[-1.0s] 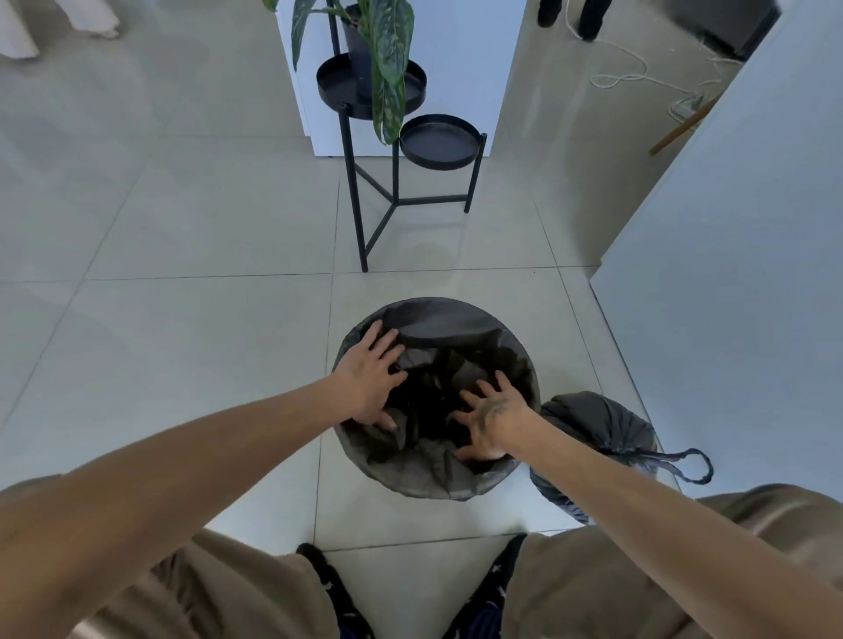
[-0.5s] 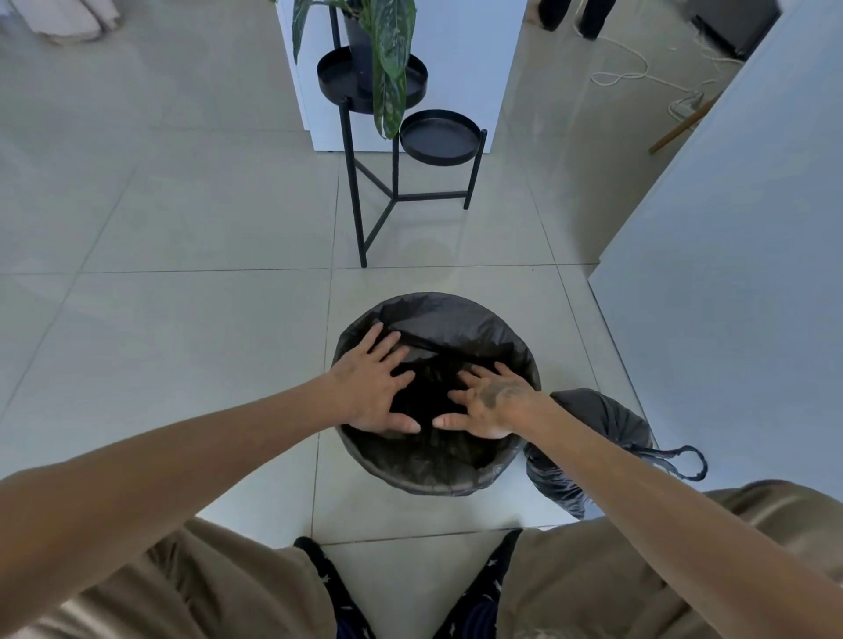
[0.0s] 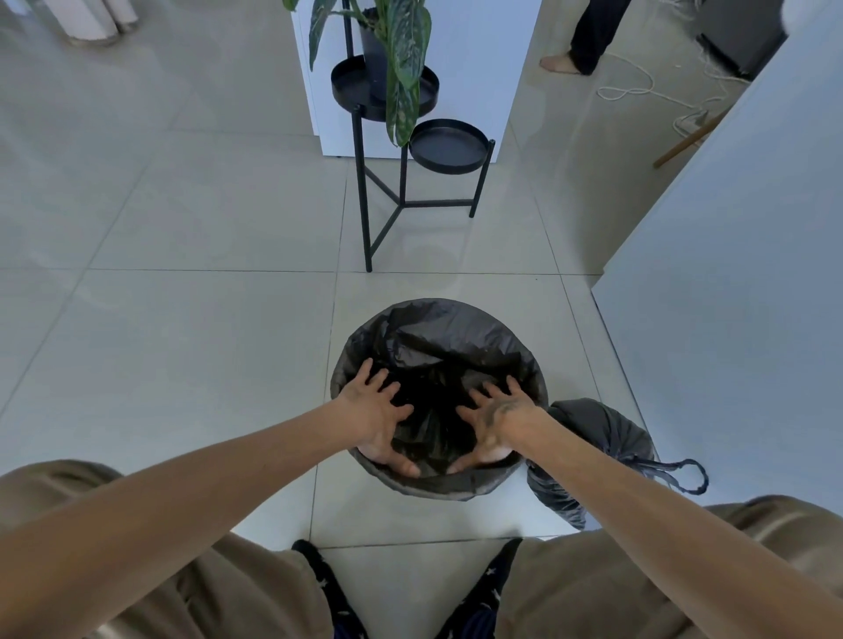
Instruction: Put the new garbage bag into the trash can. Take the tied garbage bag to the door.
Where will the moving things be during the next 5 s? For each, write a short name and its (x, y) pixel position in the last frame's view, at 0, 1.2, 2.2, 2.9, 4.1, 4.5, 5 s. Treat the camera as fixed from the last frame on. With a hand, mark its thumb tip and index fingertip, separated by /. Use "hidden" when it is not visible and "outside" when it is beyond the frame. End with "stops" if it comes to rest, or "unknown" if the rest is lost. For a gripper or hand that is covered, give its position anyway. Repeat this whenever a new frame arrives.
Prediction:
white round trash can: (439, 401) (439, 401) (439, 399) (442, 388) (600, 307) (592, 300) (592, 300)
open black bin liner: (439, 395) (438, 398) (439, 395) (443, 385) (613, 290) stops
left hand: (419, 466)/(415, 397) (361, 360)/(341, 327) (357, 400)/(348, 381) (386, 430)/(368, 390) (570, 296)/(561, 274) (579, 295)/(538, 272) (598, 410)/(597, 400)
right hand: (450, 462)/(457, 402) (508, 375)/(526, 323) (524, 405)/(537, 408) (509, 445)/(520, 426) (669, 335)/(672, 335) (701, 359)/(722, 369) (695, 469)/(694, 453)

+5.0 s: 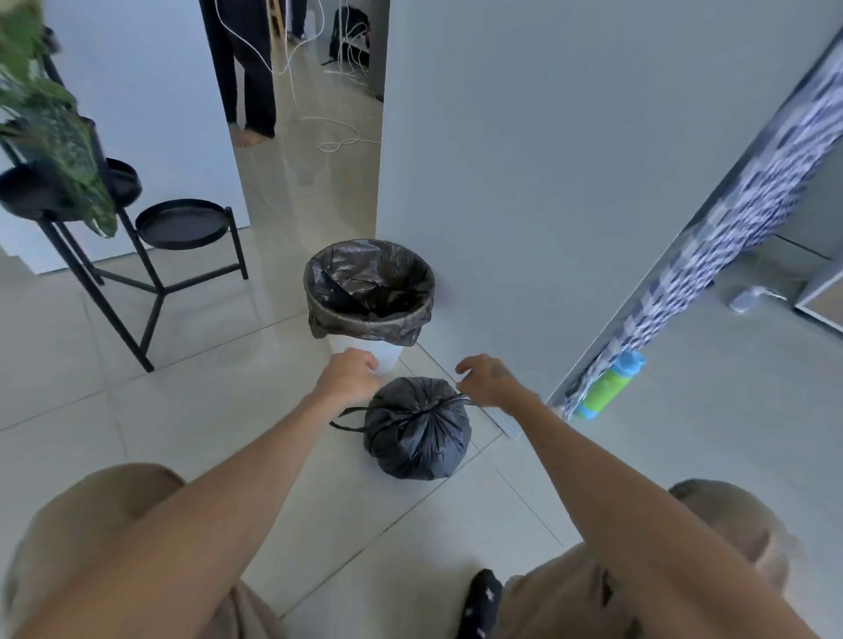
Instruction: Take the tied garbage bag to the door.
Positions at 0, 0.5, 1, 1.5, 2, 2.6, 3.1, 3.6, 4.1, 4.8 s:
tied black garbage bag: (416, 427) (416, 427) (437, 393) (609, 202) outside hidden hidden hidden hidden hidden
left hand: (380, 379)/(379, 373) (371, 441)/(380, 381) (413, 375)/(396, 374) (621, 44)/(598, 75) unknown
right hand: (457, 383)/(457, 375) (462, 416)/(454, 378) (495, 373)/(489, 381) (794, 156)/(814, 218) unknown

